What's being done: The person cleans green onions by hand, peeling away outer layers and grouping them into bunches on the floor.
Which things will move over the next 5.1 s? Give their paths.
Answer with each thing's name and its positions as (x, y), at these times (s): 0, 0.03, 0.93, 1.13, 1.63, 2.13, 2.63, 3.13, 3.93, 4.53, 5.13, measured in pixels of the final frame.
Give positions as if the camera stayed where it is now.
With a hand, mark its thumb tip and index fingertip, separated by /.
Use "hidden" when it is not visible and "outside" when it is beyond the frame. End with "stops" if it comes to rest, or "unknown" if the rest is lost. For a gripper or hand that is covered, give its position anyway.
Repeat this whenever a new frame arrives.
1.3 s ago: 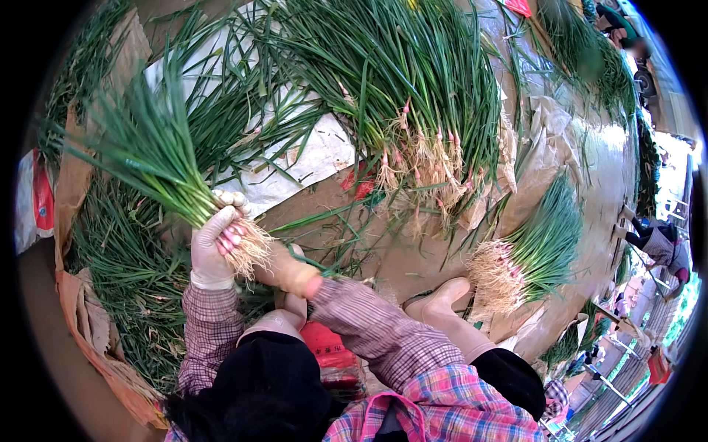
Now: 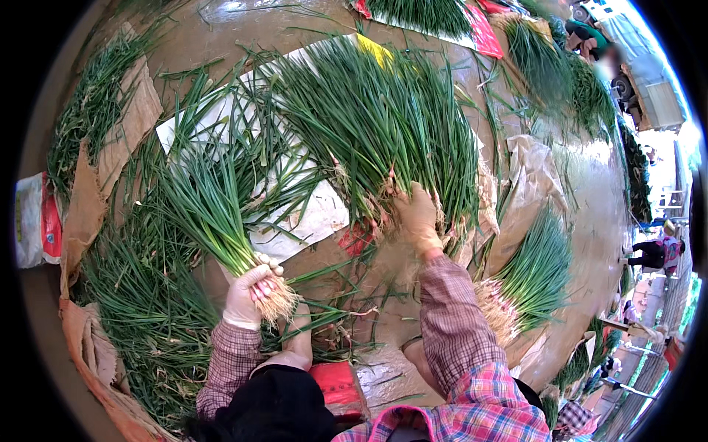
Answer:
bunch of green onions: (229, 243) (226, 245) (242, 241) (244, 245) (256, 251) (270, 259) (257, 254) (255, 248) (269, 251) (254, 253) (192, 241)
single green onion: hidden hidden (313, 133) (284, 197) (286, 216) hidden hidden hidden hidden hidden hidden
single green onion: hidden hidden hidden hidden hidden (308, 200) (290, 212) (287, 184) hidden hidden hidden
single green onion: hidden hidden hidden hidden hidden hidden (378, 145) (378, 151) (314, 220) hidden hidden
left hand: (265, 268)/(265, 258) (264, 269)/(264, 260) (281, 270)/(283, 262) (278, 273)/(284, 266) (288, 289)/(290, 271) (303, 290)/(306, 279) (290, 289)/(298, 272) (287, 288)/(296, 260) (303, 284)/(306, 278) (287, 277)/(292, 264) (223, 267)/(226, 256)
right hand: (396, 198)/(418, 176) (393, 200)/(416, 177) (312, 178)/(320, 179) (287, 245)/(288, 248) (330, 238)/(333, 238) (310, 251)/(314, 256) (377, 237)/(385, 233) (378, 195)/(381, 194) (315, 234)/(312, 235) (334, 202)/(341, 204) (303, 246)/(313, 245)

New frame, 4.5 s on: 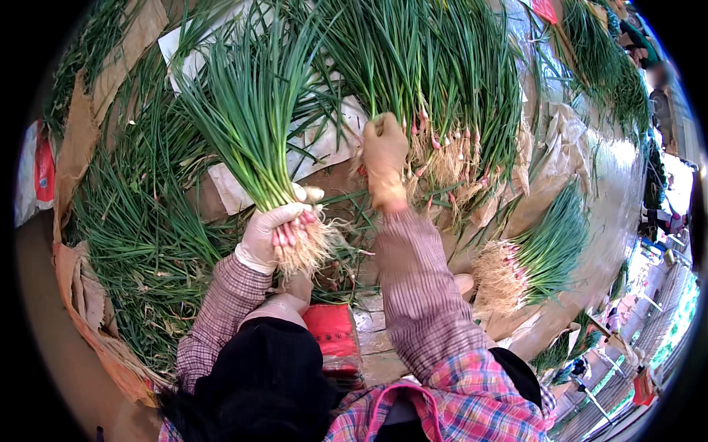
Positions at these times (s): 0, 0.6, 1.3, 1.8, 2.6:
bunch of green onions: (263, 171) (189, 155) (245, 176) (294, 179) (262, 167)
single green onion: hidden hidden hidden (335, 130) (302, 95)
left hand: (299, 203)/(306, 188) (224, 187)/(229, 174) (287, 216)/(295, 195) (324, 219)/(331, 211) (290, 196)/(297, 187)
right hand: (364, 124)/(370, 128) (320, 170)/(331, 170) (359, 163)/(364, 163) (334, 164)/(334, 164) (317, 145)/(319, 145)

